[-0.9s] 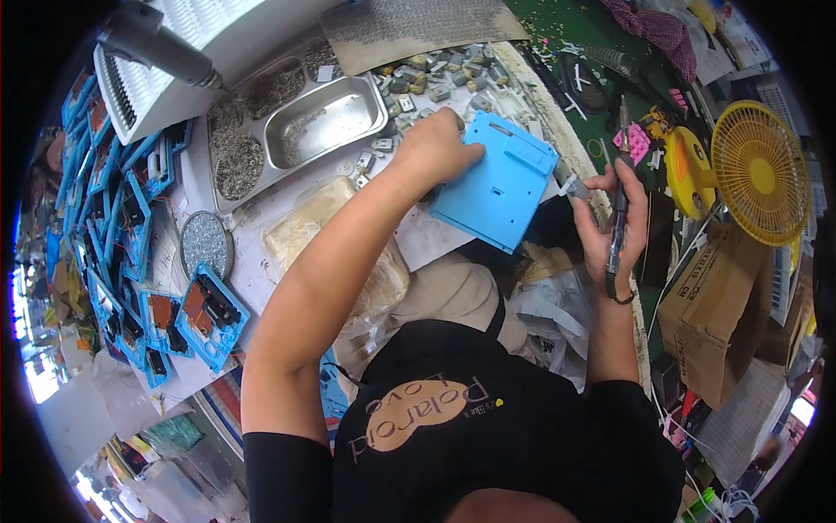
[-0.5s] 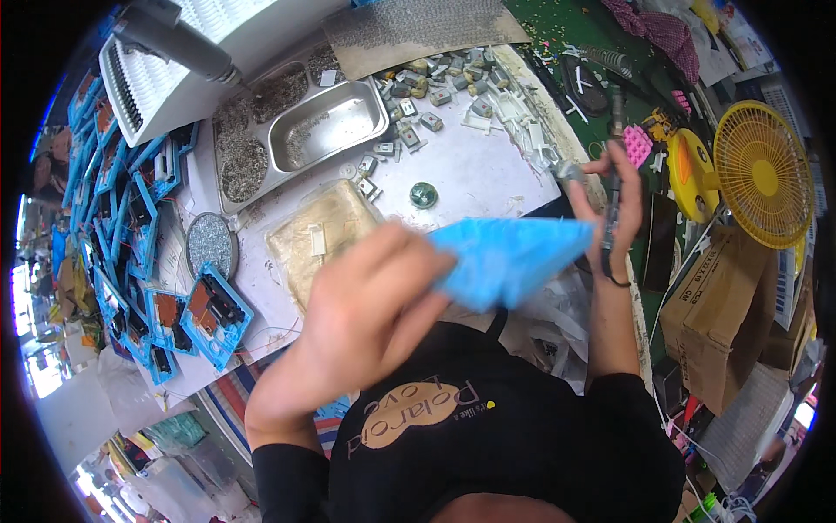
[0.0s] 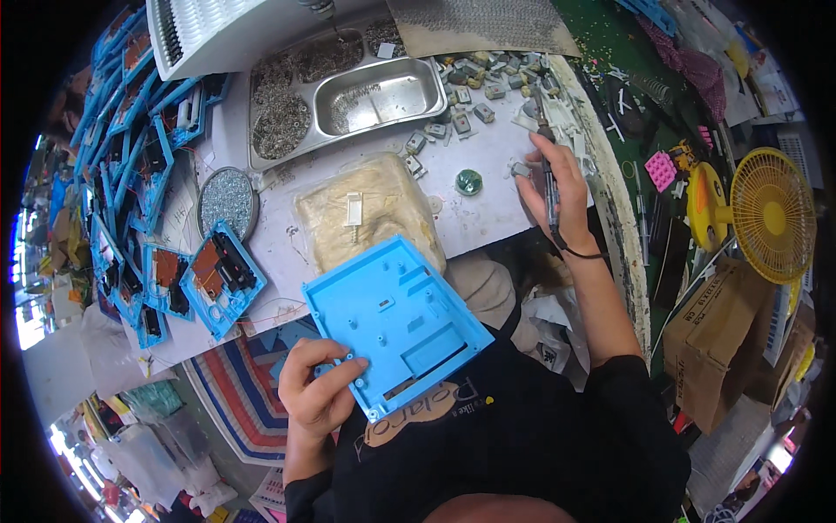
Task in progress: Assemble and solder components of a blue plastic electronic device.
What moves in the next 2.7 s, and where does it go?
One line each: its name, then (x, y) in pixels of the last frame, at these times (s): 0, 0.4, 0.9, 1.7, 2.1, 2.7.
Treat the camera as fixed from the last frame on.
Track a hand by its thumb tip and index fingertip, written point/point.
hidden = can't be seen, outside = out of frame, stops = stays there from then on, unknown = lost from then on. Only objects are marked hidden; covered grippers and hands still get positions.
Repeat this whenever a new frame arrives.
blue plastic casing panel: (396, 324) (397, 311) (387, 312) (411, 262) (445, 206) (515, 155)
black soldering iron: (549, 177) (654, 181) hidden hidden hidden hidden
left hand: (357, 369)/(361, 359) (360, 357)/(357, 351) (355, 361)/(358, 354) (365, 348)/(362, 342) (274, 327)/(252, 307) (207, 323)/(207, 325)
right hand: (526, 179)/(536, 136) (664, 172)/(653, 152) (668, 109)/(663, 105) (489, 234)/(459, 208) (499, 197)/(469, 175) (578, 158)/(541, 141)

